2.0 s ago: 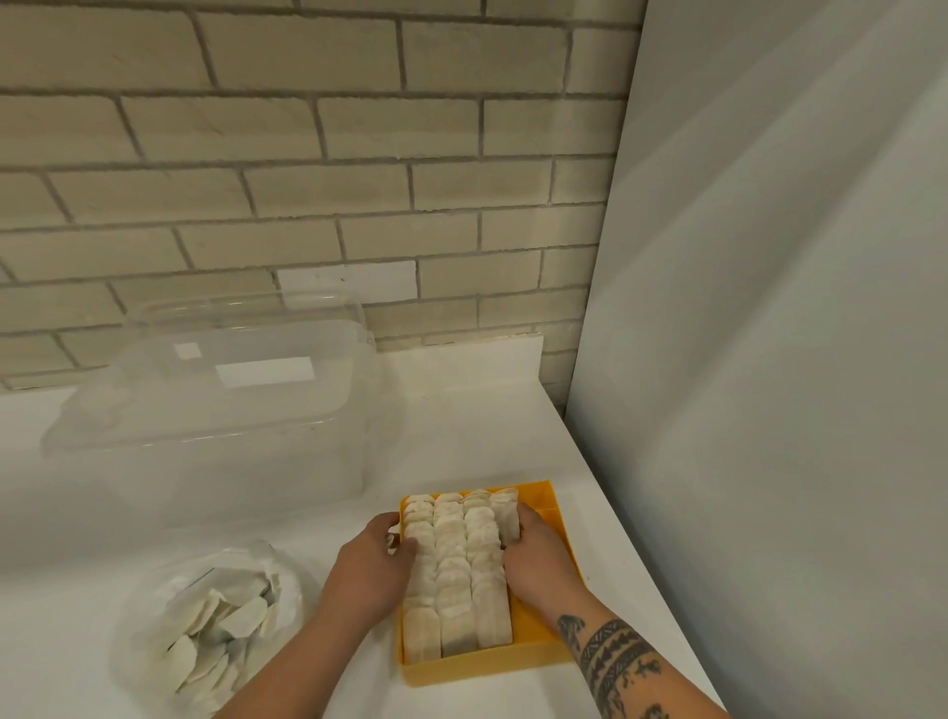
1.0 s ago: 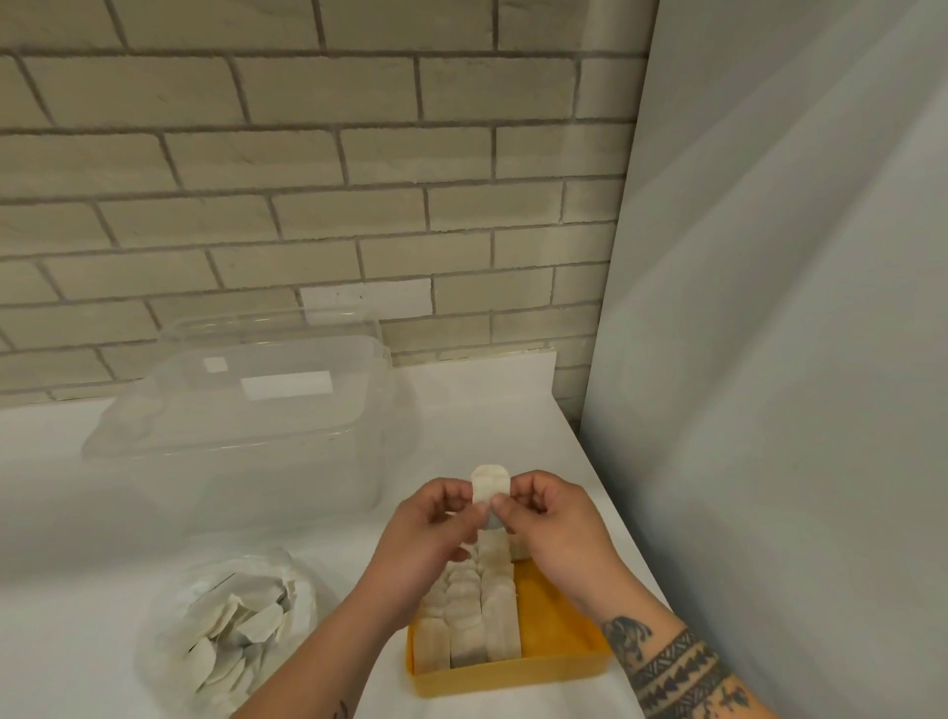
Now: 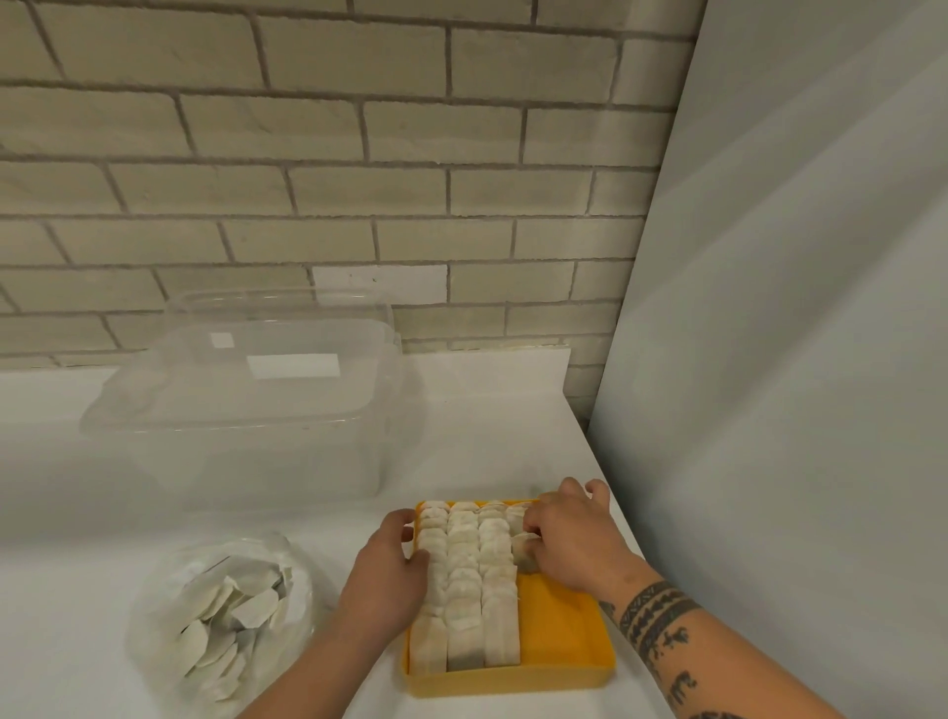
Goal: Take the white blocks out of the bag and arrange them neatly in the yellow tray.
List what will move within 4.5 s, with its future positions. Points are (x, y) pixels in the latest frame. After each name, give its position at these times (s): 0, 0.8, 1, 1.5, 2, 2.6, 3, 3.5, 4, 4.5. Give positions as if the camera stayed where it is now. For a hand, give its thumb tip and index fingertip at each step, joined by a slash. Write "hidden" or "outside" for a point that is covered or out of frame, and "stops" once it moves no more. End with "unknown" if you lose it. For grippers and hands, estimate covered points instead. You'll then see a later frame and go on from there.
bunch of white blocks: hidden hidden hidden hidden hidden hidden hidden (207, 629) (199, 583) (169, 566)
left hand: (421, 540)/(417, 509) (421, 538)/(419, 507) (419, 542)/(409, 510) (418, 565)/(409, 524) (415, 569)/(402, 535) (358, 517)/(371, 499) (190, 571)/(205, 567) (172, 634)/(196, 614) (199, 584)/(215, 546) (175, 588)/(179, 577)
right hand: (526, 531)/(529, 538) (523, 524)/(537, 513) (543, 513)/(540, 502) (524, 592)/(511, 592) (531, 587)/(523, 593) (433, 551)/(433, 531) (241, 586)/(233, 578) (245, 624)/(251, 613) (206, 555)/(198, 580) (165, 541)/(155, 536)

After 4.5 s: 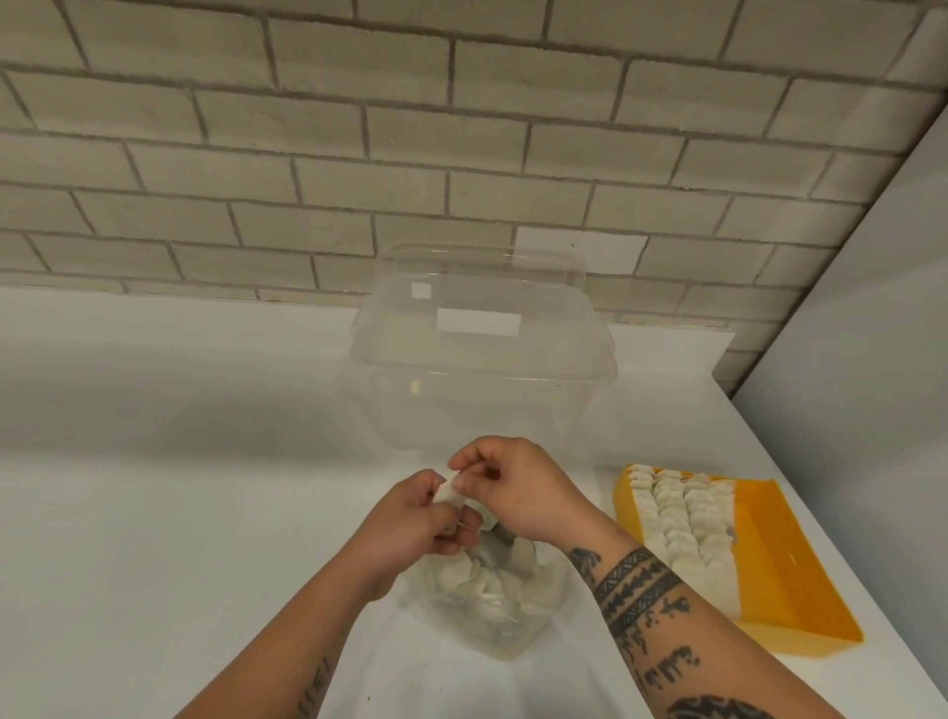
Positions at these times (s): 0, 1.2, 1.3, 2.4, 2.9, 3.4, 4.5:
bunch of white blocks: (456, 497) (455, 521) (451, 508) (415, 496) (399, 500) (418, 495) (679, 460)
white tea-bag-like block: hidden hidden hidden hidden (449, 554) (482, 508) (737, 465)
left hand: (456, 517)/(456, 508) (457, 443)/(495, 475) (470, 461)/(490, 472) (438, 458)/(447, 460) (423, 496)/(424, 488) (425, 490)/(439, 458) (718, 475)/(708, 466)
right hand: (459, 475)/(451, 469) (460, 498)/(459, 497) (455, 476)/(451, 480) (455, 495)/(467, 504) (454, 537)/(465, 558) (481, 490)/(505, 498) (731, 453)/(725, 443)

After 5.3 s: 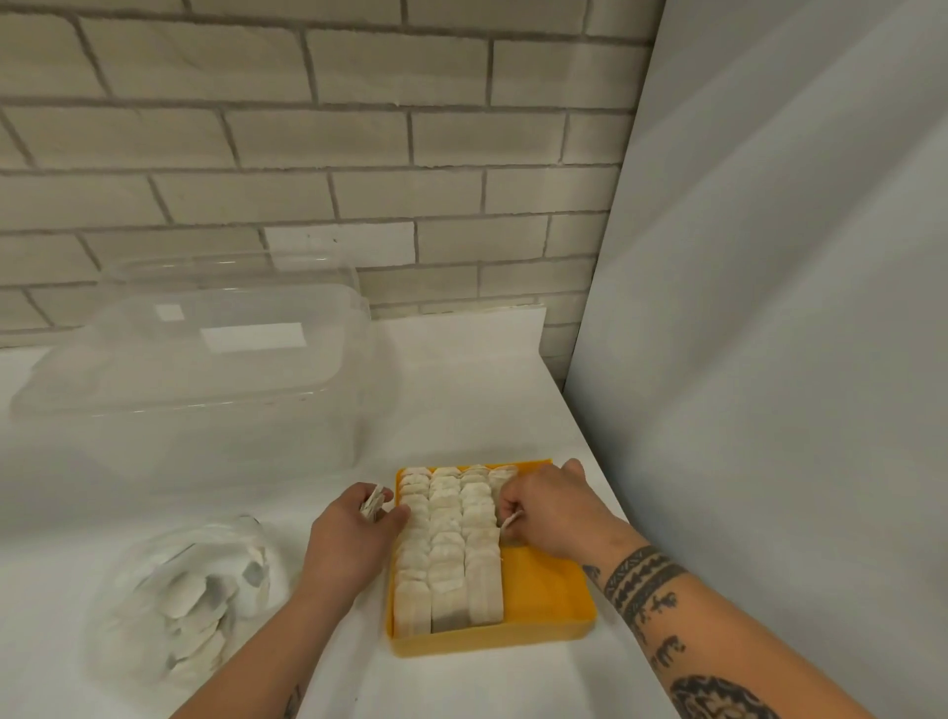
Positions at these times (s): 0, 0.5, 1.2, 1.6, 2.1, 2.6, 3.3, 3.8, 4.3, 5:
bunch of white blocks: (375, 503) (377, 503) (383, 486) (434, 479) (445, 482) (384, 486) (382, 498) (382, 496) (425, 468) (443, 481)
white tea-bag-like block: hidden hidden hidden (457, 502) (493, 480) (523, 510) (510, 528) (509, 531) (518, 531) hidden
left hand: (401, 503)/(392, 499) (401, 504)/(393, 498) (391, 473)/(405, 476) (460, 456)/(472, 459) (487, 486)/(484, 482) (408, 480)/(397, 481) (402, 501)/(384, 482) (405, 498)/(387, 482) (440, 448)/(456, 452) (473, 486)/(472, 467)
right hand: (506, 522)/(508, 519) (507, 527)/(521, 508) (496, 493)/(502, 493) (455, 492)/(461, 481) (483, 483)/(486, 467) (526, 490)/(519, 496) (509, 528)/(512, 508) (505, 535)/(510, 517) (539, 428)/(534, 430) (480, 483)/(487, 480)

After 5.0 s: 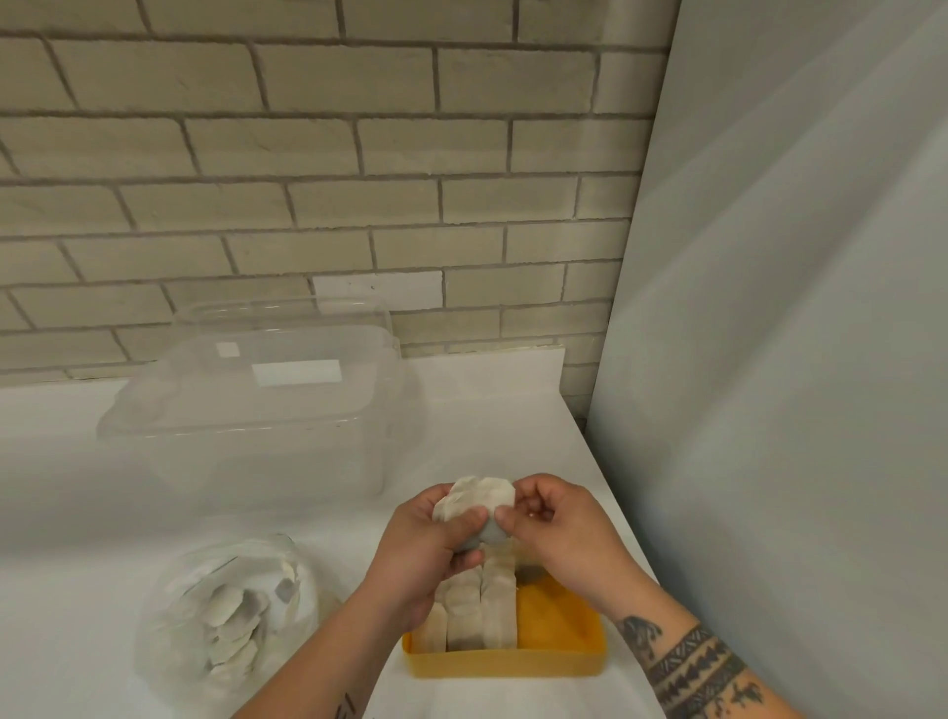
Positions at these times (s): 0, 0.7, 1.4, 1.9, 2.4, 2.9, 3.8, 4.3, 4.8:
bunch of white blocks: (461, 504) (437, 527) (436, 528) (435, 515) (469, 513) (472, 519) (438, 530) stops
white tea-bag-like block: (496, 504) (529, 570) (525, 568) (526, 565) hidden hidden hidden hidden hidden
white tea-bag-like block: hidden hidden hidden hidden (504, 518) (527, 539) (526, 571) stops
left hand: (488, 509)/(487, 492) (448, 530)/(457, 509) (450, 530)/(455, 512) (444, 516)/(454, 509) (509, 512)/(503, 503) (500, 528)/(491, 508) (457, 534)/(457, 517) stops
right hand: (495, 506)/(501, 504) (535, 549)/(528, 555) (517, 584)/(526, 605) (532, 566)/(535, 588) (505, 508)/(503, 492) (520, 527)/(512, 523) (522, 550)/(524, 548) (547, 523)/(541, 506) (519, 546)/(508, 550)

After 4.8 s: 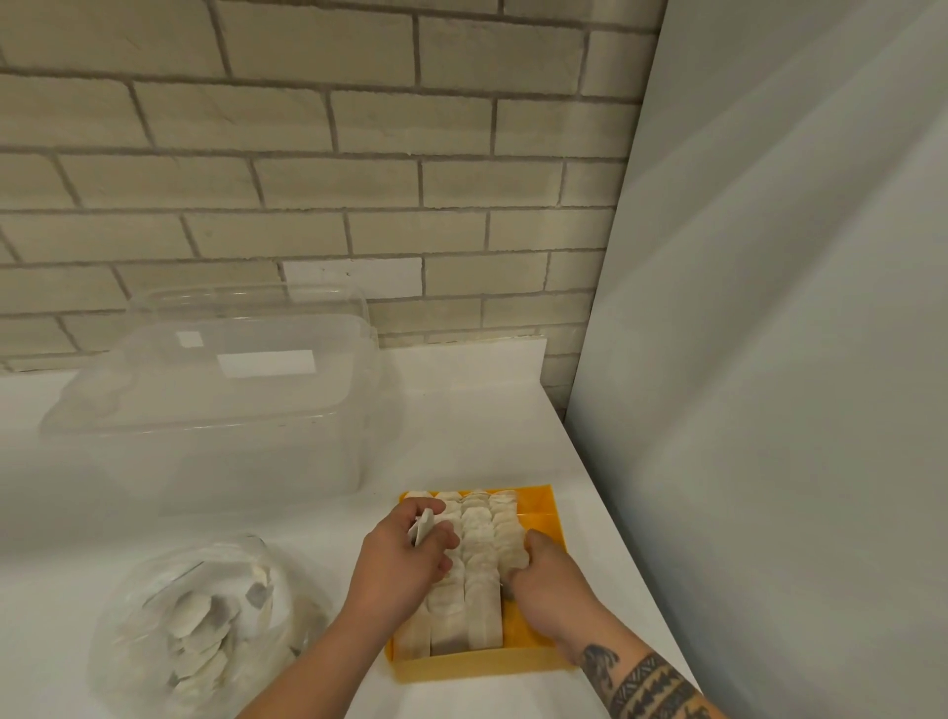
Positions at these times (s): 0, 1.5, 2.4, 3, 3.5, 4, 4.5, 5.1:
white tea-bag-like block: hidden (431, 542) (435, 542) (483, 537) (509, 521) (516, 595) stops
left hand: (441, 525)/(445, 510) (453, 535)/(451, 518) (448, 541)/(449, 513) (491, 561)/(481, 479) (484, 533)/(483, 524) (399, 553)/(406, 519) stops
right hand: (504, 543)/(494, 548) (519, 571)/(511, 573) (507, 580)/(524, 569) (494, 512)/(488, 522) (502, 519)/(501, 512) (522, 584)/(514, 583) (523, 558)/(528, 541) (517, 591)/(529, 564)

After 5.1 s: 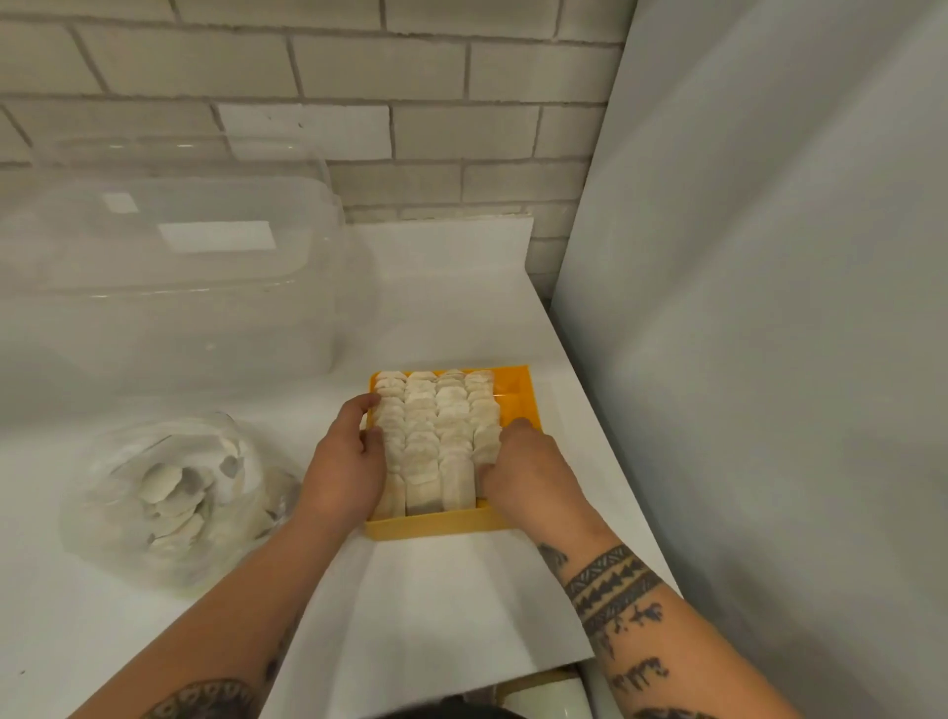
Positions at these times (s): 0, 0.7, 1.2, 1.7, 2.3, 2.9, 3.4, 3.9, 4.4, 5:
small stack of white blocks: hidden hidden hidden (154, 536) (111, 479) (37, 448) (40, 443) (79, 454) (84, 455) (307, 423)
white tea-bag-like block: hidden hidden hidden hidden hidden (162, 491) (153, 474) (125, 425) (142, 433) (371, 417)
left hand: (370, 426)/(377, 394) (373, 427)/(378, 400) (147, 438)/(159, 434) (147, 560)/(146, 528) (116, 506)/(128, 405) (49, 420)/(79, 421) (63, 408)/(86, 406) (103, 439)/(137, 430) (129, 450)/(145, 438) (335, 422)/(350, 421)
right hand: (489, 462)/(502, 439) (485, 450)/(490, 426) (201, 472)/(187, 464) (183, 540)/(179, 519) (131, 448)/(148, 467) (180, 513)/(166, 474) (141, 464)/(157, 474) (86, 397)/(131, 398) (160, 421)/(150, 430) (393, 409)/(383, 415)

